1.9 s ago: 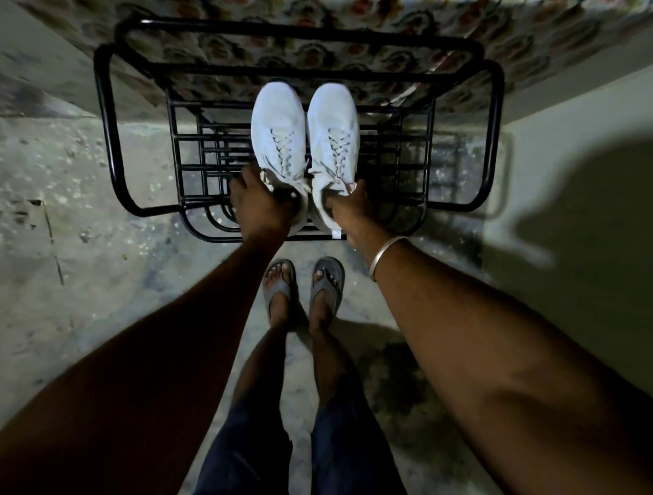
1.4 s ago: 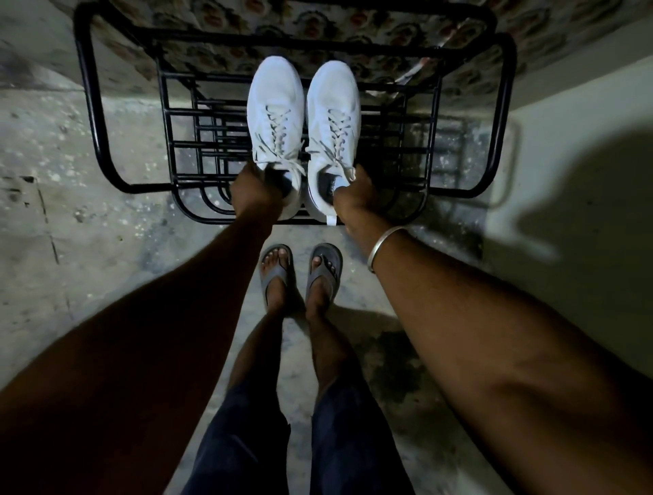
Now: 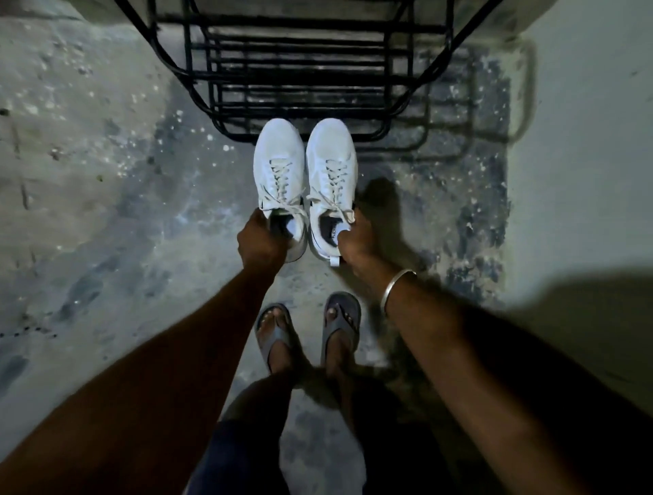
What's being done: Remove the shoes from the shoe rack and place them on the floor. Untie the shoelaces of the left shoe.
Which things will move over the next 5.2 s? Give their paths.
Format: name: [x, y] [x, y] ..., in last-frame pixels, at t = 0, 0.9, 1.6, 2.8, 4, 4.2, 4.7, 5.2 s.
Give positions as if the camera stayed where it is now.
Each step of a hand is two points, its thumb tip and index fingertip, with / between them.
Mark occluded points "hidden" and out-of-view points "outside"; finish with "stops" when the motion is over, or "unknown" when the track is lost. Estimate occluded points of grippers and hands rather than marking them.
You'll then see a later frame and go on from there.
white sneaker: [280, 189] [284, 198] [283, 207] [282, 214] stops
white sneaker: [332, 190] [315, 197] [323, 203] stops
white shoelace: [334, 194] [310, 213] [320, 224] [312, 235] stops
left hand: [287, 213]/[276, 213] [289, 215]/[275, 205] [286, 217]/[276, 209] [271, 206]/[275, 202] [265, 198]/[266, 199] [236, 188]/[239, 188] [261, 172]/[263, 159] [280, 210]/[275, 205]
right hand: [341, 231]/[338, 213] [322, 216]/[321, 203] [332, 217]/[331, 203] [292, 213]/[292, 213] [294, 205]/[292, 203] [311, 195]/[307, 197] [286, 195]/[286, 179] [285, 207]/[284, 202]

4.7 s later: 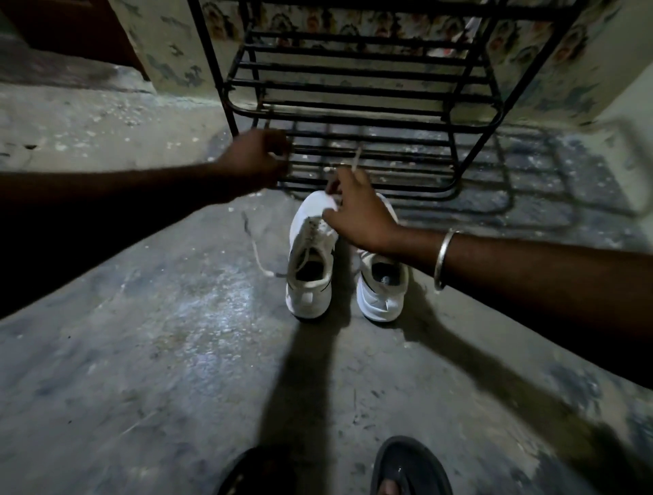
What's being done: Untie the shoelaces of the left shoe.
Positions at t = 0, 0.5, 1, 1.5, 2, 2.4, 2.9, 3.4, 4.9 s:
white shoelace: [375, 231] [375, 231] [375, 231] [375, 231] [375, 231] [380, 236] [386, 242] stops
left hand: [290, 169]/[296, 154] [309, 250]/[302, 245] [311, 248]/[309, 243] [227, 164]/[236, 171] [309, 270]/[305, 238] [294, 250]/[273, 240] [343, 244]/[352, 229] [363, 250]/[356, 254] [338, 175]/[336, 169]
right hand: [323, 212]/[327, 191] [317, 246]/[316, 240] [324, 248]/[324, 234] [378, 184]/[375, 176] [333, 278]/[332, 245] [351, 258]/[355, 233] [397, 261]/[391, 246] [395, 259]/[397, 257] [421, 253]/[412, 261]

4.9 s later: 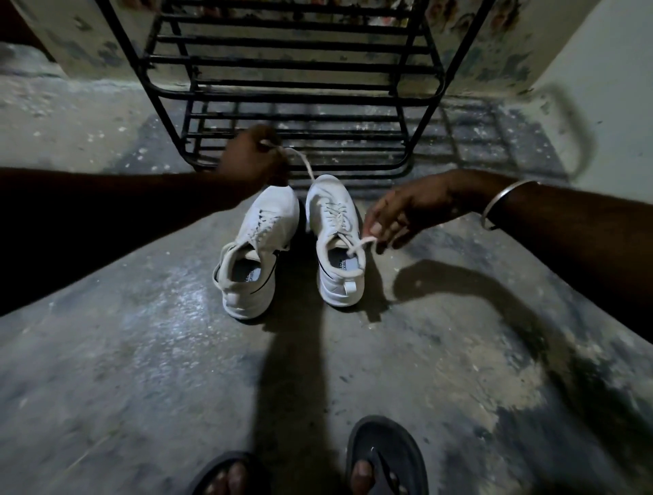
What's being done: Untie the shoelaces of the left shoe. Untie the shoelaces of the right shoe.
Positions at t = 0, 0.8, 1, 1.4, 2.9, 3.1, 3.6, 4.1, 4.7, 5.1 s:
white sneaker: [336, 240] [336, 240] [336, 240] [335, 240] [343, 254] stops
left hand: [282, 157]/[279, 151] [337, 222]/[335, 227] [300, 163]/[301, 171] [290, 249]/[291, 214] [235, 215]/[222, 233] [241, 205]/[228, 218] [238, 198]/[229, 207] [250, 201]/[240, 210] [257, 188]/[248, 201] [266, 197]/[278, 175]
right hand: [374, 234]/[366, 243] [363, 195]/[364, 212] [388, 181]/[395, 186] [350, 262]/[350, 208] [273, 248]/[287, 249] [273, 240]/[278, 238] [269, 238]/[278, 237] [280, 263]/[288, 260] [255, 212]/[262, 223] [267, 219]/[264, 230]

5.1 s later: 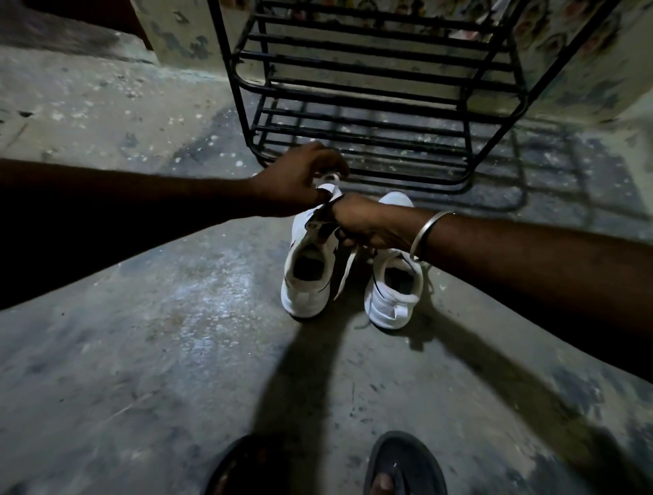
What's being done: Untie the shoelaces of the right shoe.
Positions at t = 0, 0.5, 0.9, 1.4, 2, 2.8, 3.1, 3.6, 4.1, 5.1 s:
white shoelace: [321, 217] [328, 225] [326, 226] [329, 229] [326, 208] [322, 228] [323, 224] [317, 227] [316, 227] [316, 238]
left hand: [329, 196]/[344, 176] [325, 224]/[326, 207] [330, 231]/[326, 218] [330, 234]/[338, 223] [322, 160]/[323, 158] [320, 235]/[318, 234] [313, 233]/[311, 229] [288, 218]/[292, 223] [282, 202]/[290, 214] [287, 260]/[291, 246]
right hand: [325, 217]/[321, 227] [331, 222]/[325, 224] [338, 218]/[328, 220] [335, 211]/[334, 220] [334, 216]/[319, 225] [325, 223]/[330, 223] [324, 226]/[325, 223] [340, 226]/[346, 226] [364, 221]/[350, 192] [338, 264]/[342, 267]

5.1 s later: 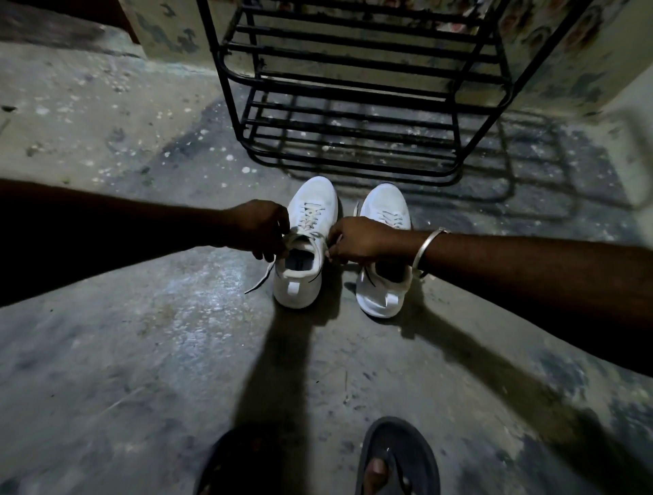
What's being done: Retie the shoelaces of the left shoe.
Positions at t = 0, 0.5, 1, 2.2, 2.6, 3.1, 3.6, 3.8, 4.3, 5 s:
left hand: [279, 251]/[283, 238] [274, 243]/[269, 245] [274, 256]/[269, 258] [297, 203]/[307, 210] [301, 215]/[312, 220] [302, 209]/[311, 211] [307, 210]/[309, 209] [312, 208]/[309, 210] [299, 220]/[307, 225] [308, 232]/[312, 222]
right hand: [330, 254]/[334, 257] [322, 238]/[334, 246] [324, 225]/[331, 232] [301, 230]/[314, 214] [315, 237]/[317, 216] [308, 224]/[323, 215] [309, 227]/[326, 218] [311, 226]/[324, 216] [316, 226]/[322, 222] [315, 229]/[327, 220]

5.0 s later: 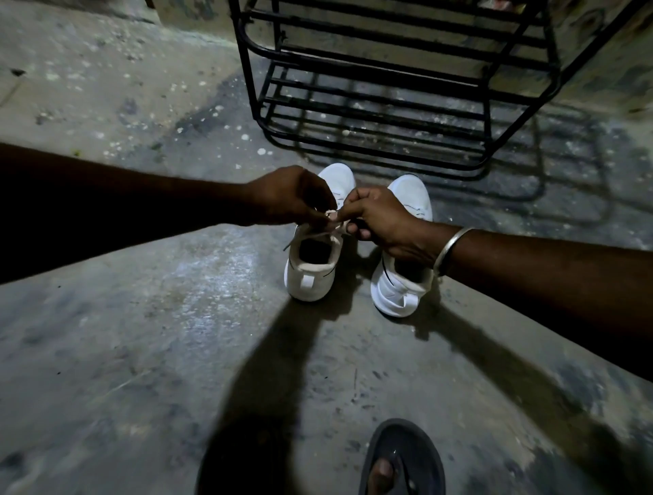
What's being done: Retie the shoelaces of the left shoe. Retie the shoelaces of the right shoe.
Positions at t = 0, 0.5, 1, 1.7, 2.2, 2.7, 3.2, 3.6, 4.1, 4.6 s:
white shoelace: [329, 218] [319, 207] [327, 214] [326, 218] [330, 220] [332, 220] [368, 222] [401, 224] stops
white shoelace: [416, 216] [416, 216] [416, 216] [416, 216] [418, 219] [419, 222] [420, 225] [428, 231] [428, 232] [445, 233]
left hand: [327, 224]/[332, 213] [294, 169]/[316, 146] [328, 227]/[321, 216] [295, 227]/[283, 218] [282, 232]/[272, 223] [283, 233]/[279, 225] [363, 227]/[370, 216] [401, 248]/[404, 225] [389, 235]/[381, 239] [438, 204]/[446, 203]
right hand: [334, 220]/[349, 212] [334, 219]/[346, 212] [335, 220]/[344, 215] [338, 217]/[354, 214] [350, 227]/[353, 226] [349, 226]/[358, 216] [412, 242]/[419, 217] [432, 270]/[434, 251] [441, 257]/[446, 264] [421, 227]/[416, 232]

